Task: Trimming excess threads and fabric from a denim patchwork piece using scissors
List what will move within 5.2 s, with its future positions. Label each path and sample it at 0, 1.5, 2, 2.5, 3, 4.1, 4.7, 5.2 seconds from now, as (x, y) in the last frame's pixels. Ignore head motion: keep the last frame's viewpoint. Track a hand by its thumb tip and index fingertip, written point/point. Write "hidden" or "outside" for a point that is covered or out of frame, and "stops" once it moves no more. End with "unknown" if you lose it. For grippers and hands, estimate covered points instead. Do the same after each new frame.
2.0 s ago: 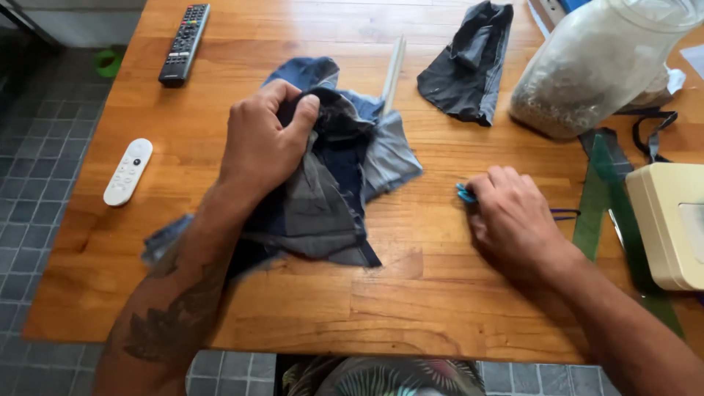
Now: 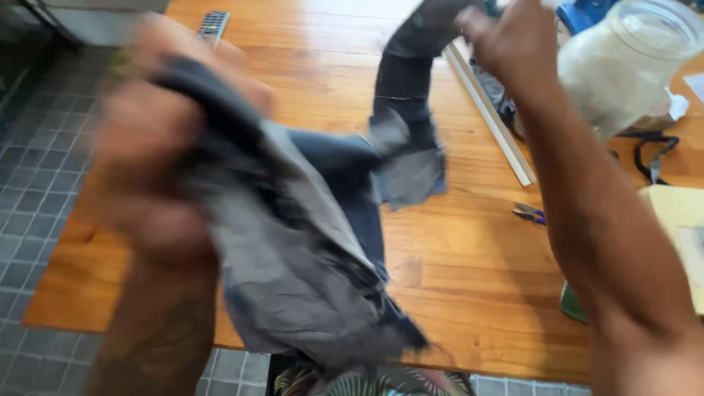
large denim patchwork piece: (292, 236) (399, 260) (359, 226) (387, 196) (396, 234) (346, 232) (356, 239) (345, 249)
blue-handled scissors: hidden (564, 144) (547, 183) (562, 149) (553, 216) (435, 236) (448, 228) (496, 181)
left hand: (171, 144)/(185, 113) (233, 308)/(297, 283) (250, 173)/(242, 159) (276, 268)/(268, 275) (294, 228)/(306, 204) (322, 233)/(314, 210) (336, 224)/(327, 220) (306, 283)/(329, 283)

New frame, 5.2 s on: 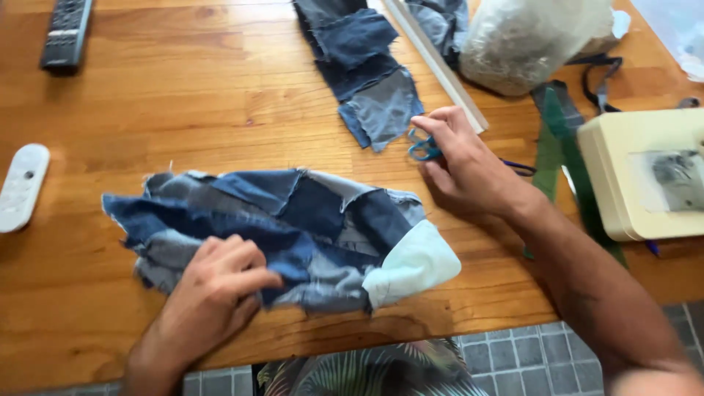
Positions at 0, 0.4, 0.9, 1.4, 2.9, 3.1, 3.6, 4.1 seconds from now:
large denim patchwork piece: (292, 240) (264, 222) (260, 218) (270, 214) (322, 173) (324, 166) (324, 186) (325, 214)
blue-handled scissors: (431, 148) (343, 170) stops
purple thread snips: (517, 168) (481, 155) (437, 183) (457, 197) (437, 151) (376, 224) (374, 309) hidden
left hand: (250, 290)/(276, 286) (273, 279)/(272, 250) (296, 262)/(297, 277) (272, 280)/(281, 279) (244, 231)/(241, 239) (283, 205)/(257, 181) (210, 214)/(180, 196) (180, 240)/(185, 268)
right hand: (435, 163)/(417, 120) (495, 163)/(499, 152) (456, 188)/(446, 166) (428, 225)/(445, 214) (421, 128)/(428, 111) (372, 205)/(375, 188) (384, 259)/(361, 247) (393, 314)/(370, 298)

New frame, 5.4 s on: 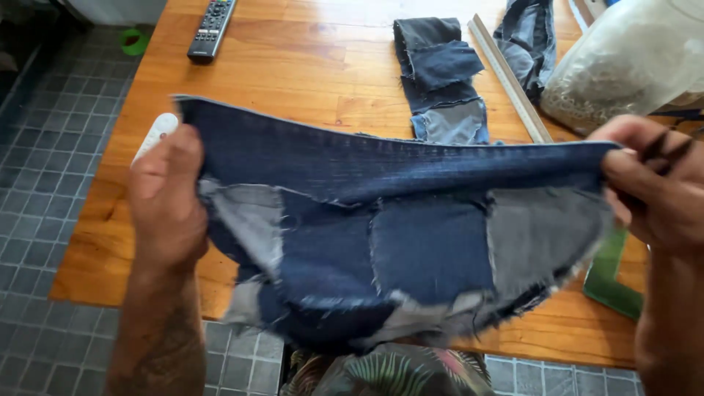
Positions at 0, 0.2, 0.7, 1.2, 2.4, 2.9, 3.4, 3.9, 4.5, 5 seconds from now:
large denim patchwork piece: (391, 225) (409, 235) (409, 245) (436, 256) (428, 243) (431, 240) (416, 248) (416, 237) (424, 253) (422, 232)
purple thread snips: (663, 156) (580, 149) (456, 243) hidden (522, 193) (530, 210) (513, 222) (495, 234) (493, 220) (473, 266)
left hand: (192, 133)/(186, 180) (248, 146)/(252, 183) (345, 250)/(345, 206) (390, 334)/(405, 314) (415, 219)/(382, 170) (378, 179)/(399, 149) (439, 209)/(436, 190) (437, 191)/(427, 189) (422, 207)/(418, 207) (426, 219)/(414, 220)
right hand: (600, 154)/(592, 155) (541, 147)/(546, 153) (452, 231)/(431, 200) (474, 315)/(460, 297) (501, 176)/(507, 206) (485, 221)/(487, 218) (434, 275)/(450, 235) (453, 222)/(464, 216) (456, 219)/(465, 217) (440, 245)/(462, 254)

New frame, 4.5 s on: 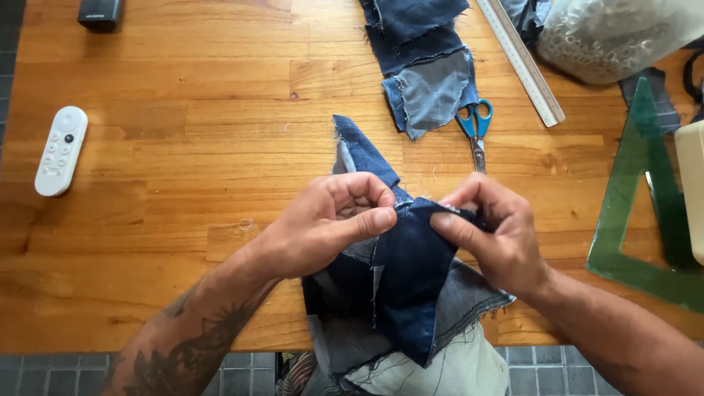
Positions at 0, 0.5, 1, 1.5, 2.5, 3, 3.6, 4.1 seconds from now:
large denim patchwork piece: (401, 270) (396, 256) (400, 256) (404, 245) (408, 252) (403, 250) (403, 240) (403, 237)
purple thread snips: (482, 218) (461, 285) (472, 206) (501, 200) (483, 273) (493, 210) (474, 198) (437, 211)
left hand: (394, 219)/(389, 215) (397, 250)/(383, 250) (413, 233)/(439, 197) (378, 232)/(385, 211) (402, 251)/(407, 249) (393, 233)/(404, 243) (396, 227)/(402, 226) (392, 228)/(403, 221)
right hand: (437, 220)/(448, 215) (420, 264)/(447, 268) (435, 200)/(444, 210) (456, 202)/(477, 208) (431, 246)/(429, 227) (440, 219)/(441, 229) (471, 221)/(472, 178) (471, 222)/(448, 198)

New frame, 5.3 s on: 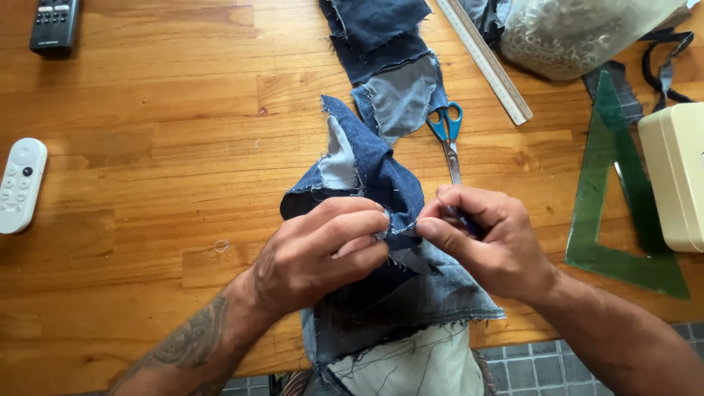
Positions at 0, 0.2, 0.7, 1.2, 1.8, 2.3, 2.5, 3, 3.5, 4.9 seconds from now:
purple thread snips: (462, 221) (456, 214) (432, 219) (419, 225) (414, 229) (440, 234) (453, 225) (447, 224) (425, 225) (412, 233)
left hand: (375, 237)/(379, 249) (370, 252)/(380, 253) (384, 243)/(385, 223) (377, 237)/(385, 238) (369, 235)/(389, 238) (383, 247)/(394, 247) (379, 244)/(391, 251) (379, 260)/(384, 267) (379, 240)/(376, 248) (384, 241)/(385, 252)
right hand: (421, 227)/(426, 234) (420, 227)/(422, 231) (419, 249)/(418, 193) (436, 233)/(429, 208) (440, 233)/(424, 212) (417, 251)/(418, 227) (418, 236)/(420, 238) (414, 235)/(409, 239) (435, 240)/(431, 205) (437, 238)/(420, 218)

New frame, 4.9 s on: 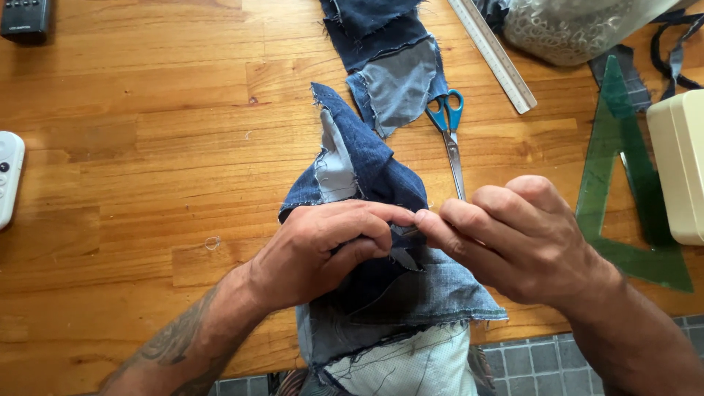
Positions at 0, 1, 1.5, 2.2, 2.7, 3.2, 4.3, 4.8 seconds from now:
large denim patchwork piece: (380, 264) (382, 264) (380, 266) (366, 254) (338, 267) (367, 178) (338, 147) (341, 172)
purple thread snips: (409, 231) (451, 228) (458, 203) (430, 164) (418, 147) (539, 136) (409, 307) (434, 280)
left hand: (380, 240)/(381, 251) (380, 244)/(390, 252) (380, 239)/(386, 248) (348, 223)/(328, 228) (278, 164)/(243, 141) (315, 198)/(318, 174) (368, 298)/(364, 293) (377, 307)/(369, 311)
right hand: (436, 236)/(418, 215) (411, 264)/(420, 200) (418, 222)/(423, 231) (401, 179)/(392, 184) (401, 175)/(399, 179) (494, 148)/(483, 147) (390, 318)/(393, 303) (402, 291)/(405, 296)

